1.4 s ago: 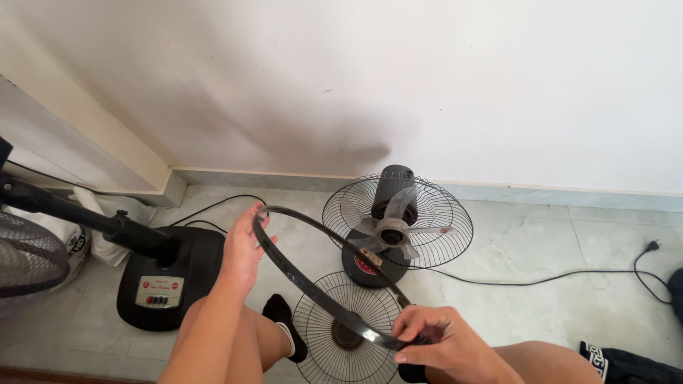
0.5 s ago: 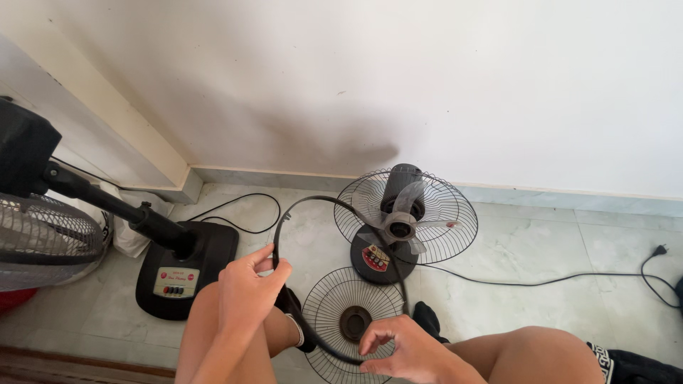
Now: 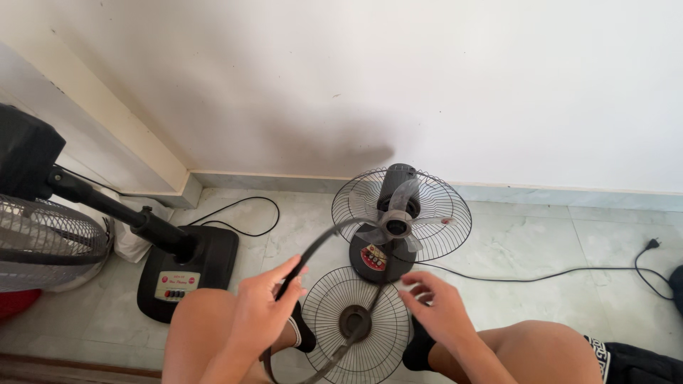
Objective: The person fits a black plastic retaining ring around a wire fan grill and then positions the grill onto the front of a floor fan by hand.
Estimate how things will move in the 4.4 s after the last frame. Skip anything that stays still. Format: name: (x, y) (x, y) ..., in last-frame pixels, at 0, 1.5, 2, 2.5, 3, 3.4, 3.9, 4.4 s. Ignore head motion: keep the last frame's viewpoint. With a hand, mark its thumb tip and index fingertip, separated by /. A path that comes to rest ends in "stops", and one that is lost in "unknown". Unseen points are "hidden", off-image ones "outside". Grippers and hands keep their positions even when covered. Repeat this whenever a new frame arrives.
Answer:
black plastic retaining ring: (326, 303) (355, 300) (361, 307) (363, 320) (365, 325) (369, 320) (380, 299) (384, 284)
left hand: (300, 280)/(297, 254) (295, 288)/(299, 291) (308, 285)/(307, 272) (342, 269)/(344, 258) (338, 267)/(341, 253) (338, 269)/(337, 257) (331, 276)/(330, 259) (309, 269)/(308, 245)
right hand: (401, 295)/(403, 281) (420, 316)/(420, 315) (430, 281)/(431, 267) (449, 268)/(452, 262) (449, 269)/(453, 261) (446, 271)/(450, 260) (457, 268)/(462, 257) (478, 262)/(479, 256)

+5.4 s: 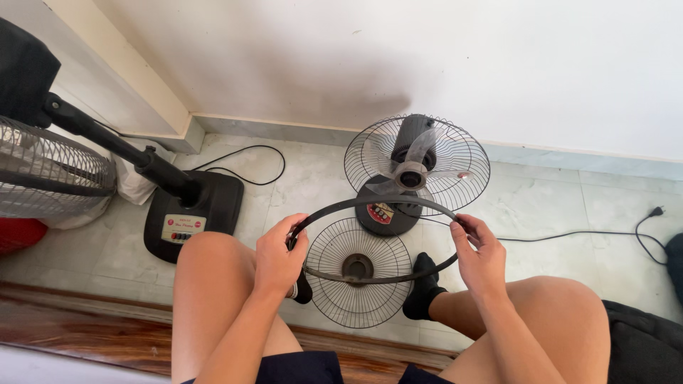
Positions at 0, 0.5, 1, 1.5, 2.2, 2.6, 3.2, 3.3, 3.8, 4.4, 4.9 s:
black plastic retaining ring: (376, 240) (372, 243) (365, 245) (361, 244) (361, 248) (363, 250) (377, 276) (376, 278) (358, 275) (338, 256) (336, 243)
left hand: (304, 232)/(305, 216) (294, 222)/(290, 212) (291, 220)/(285, 210) (291, 222)/(284, 210) (293, 221)/(284, 210) (303, 230)/(282, 205) (337, 240)/(345, 249) (338, 240)/(346, 247) (363, 264)/(334, 237) (346, 265)/(330, 235) (321, 245)/(308, 221)
right hand: (454, 226)/(458, 218) (446, 239)/(446, 226) (434, 253)/(429, 246) (424, 265)/(423, 262) (421, 267)/(419, 264) (412, 268)/(405, 265) (396, 284)/(390, 280) (394, 286)/(388, 281) (378, 293)/(372, 288) (402, 261)/(398, 256) (403, 278)/(405, 271)

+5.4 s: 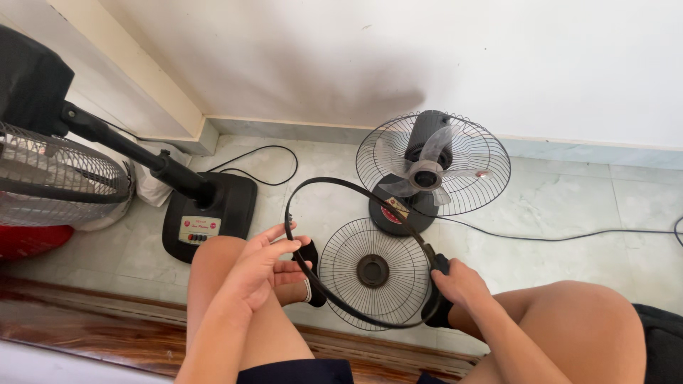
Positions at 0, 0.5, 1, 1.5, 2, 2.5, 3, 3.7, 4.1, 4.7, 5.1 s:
black plastic retaining ring: (362, 253) (375, 267) (380, 268) (377, 258) (380, 249) (366, 225) (358, 215) (417, 175) (427, 162) stops
left hand: (298, 242)/(297, 226) (296, 243)/(298, 233) (309, 247)/(306, 234) (306, 236)/(305, 226) (326, 210)/(324, 211) (330, 203)/(325, 211) (355, 202)/(353, 207) (380, 147)/(375, 145) (357, 139)/(336, 130) (358, 154)/(361, 146) (360, 159)/(363, 150)
right hand: (436, 272)/(450, 273) (447, 263)/(454, 257) (447, 261)/(448, 255) (448, 261)/(443, 252) (439, 257)/(440, 256) (444, 236)/(442, 244) (437, 216)/(434, 225) (496, 165)/(498, 155) (514, 143)/(512, 140) (501, 163)/(504, 154) (507, 166)/(511, 158)

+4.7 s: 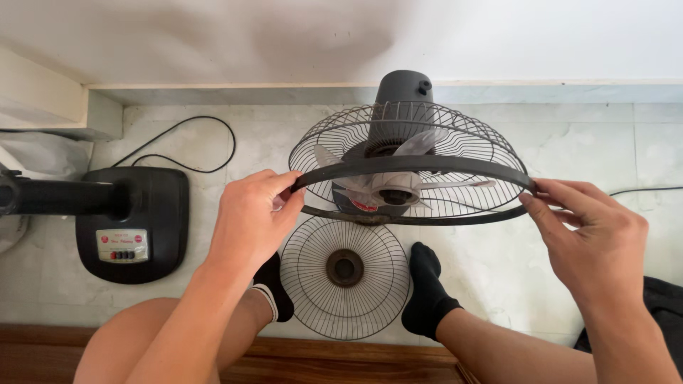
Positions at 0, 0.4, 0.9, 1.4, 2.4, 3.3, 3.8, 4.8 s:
black plastic retaining ring: (411, 190) (417, 193) (420, 191) (422, 183) (413, 171) (403, 177) stops
left hand: (302, 192)/(304, 176) (306, 198)/(310, 181) (312, 199)/(315, 182) (309, 189)/(309, 171) (306, 161)/(301, 138) (295, 161)/(294, 143) (293, 167)/(290, 147) (293, 168)/(288, 144)
right hand: (529, 197)/(534, 180) (537, 200)/(544, 184) (532, 199)/(541, 185) (533, 187)/(544, 172) (529, 177)/(540, 168) (520, 189)/(527, 171) (518, 192)/(532, 172) (510, 165)/(518, 152)

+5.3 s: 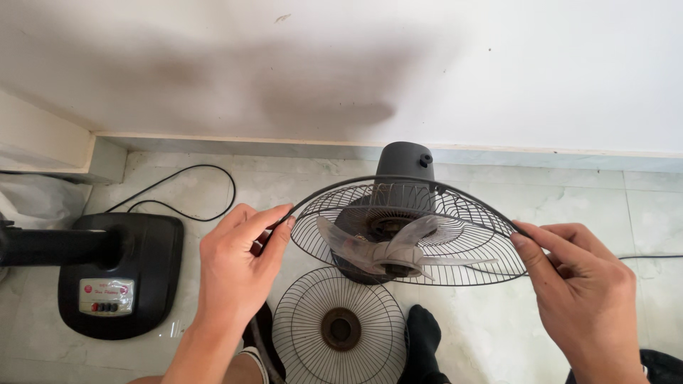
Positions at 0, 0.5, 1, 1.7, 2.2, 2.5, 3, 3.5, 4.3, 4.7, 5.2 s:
black plastic retaining ring: (403, 288) (404, 299) (377, 297) (356, 374) outside outside outside outside outside outside outside
left hand: (290, 223)/(289, 204) (287, 232)/(287, 214) (267, 229)/(267, 211) (235, 302)/(224, 264) outside outside outside outside outside outside outside
right hand: (519, 240)/(522, 222) (514, 245)/(513, 230) (457, 338)/(455, 332) outside outside outside outside outside outside outside outside

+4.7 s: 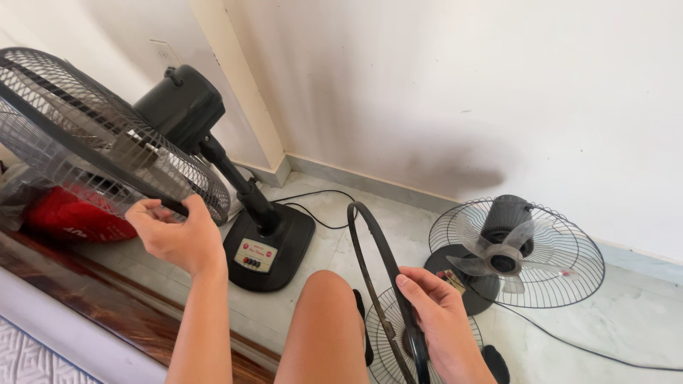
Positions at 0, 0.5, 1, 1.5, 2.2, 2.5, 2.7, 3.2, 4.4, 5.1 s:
black plastic retaining ring: (388, 297) (401, 301) (439, 298) (466, 348) (372, 228) (363, 219) (348, 217) (274, 239) (367, 209) (416, 213)
left hand: (189, 199)/(161, 202) (378, 270)/(377, 257) (402, 338)/(398, 312) (395, 303)/(397, 287) (311, 230)/(308, 216) (308, 220)/(303, 211) (296, 219)/(289, 213) (204, 276)/(199, 275) (335, 205)/(331, 195) (345, 195)/(345, 182)
right hand: (403, 281)/(395, 274) (410, 297)/(406, 288) (434, 307)/(437, 299) (523, 328)/(512, 327) (504, 328)/(501, 330) (491, 335)/(489, 339) (482, 352)/(481, 358) (472, 353)/(488, 356) (485, 335)/(488, 337) (549, 309)/(544, 292)

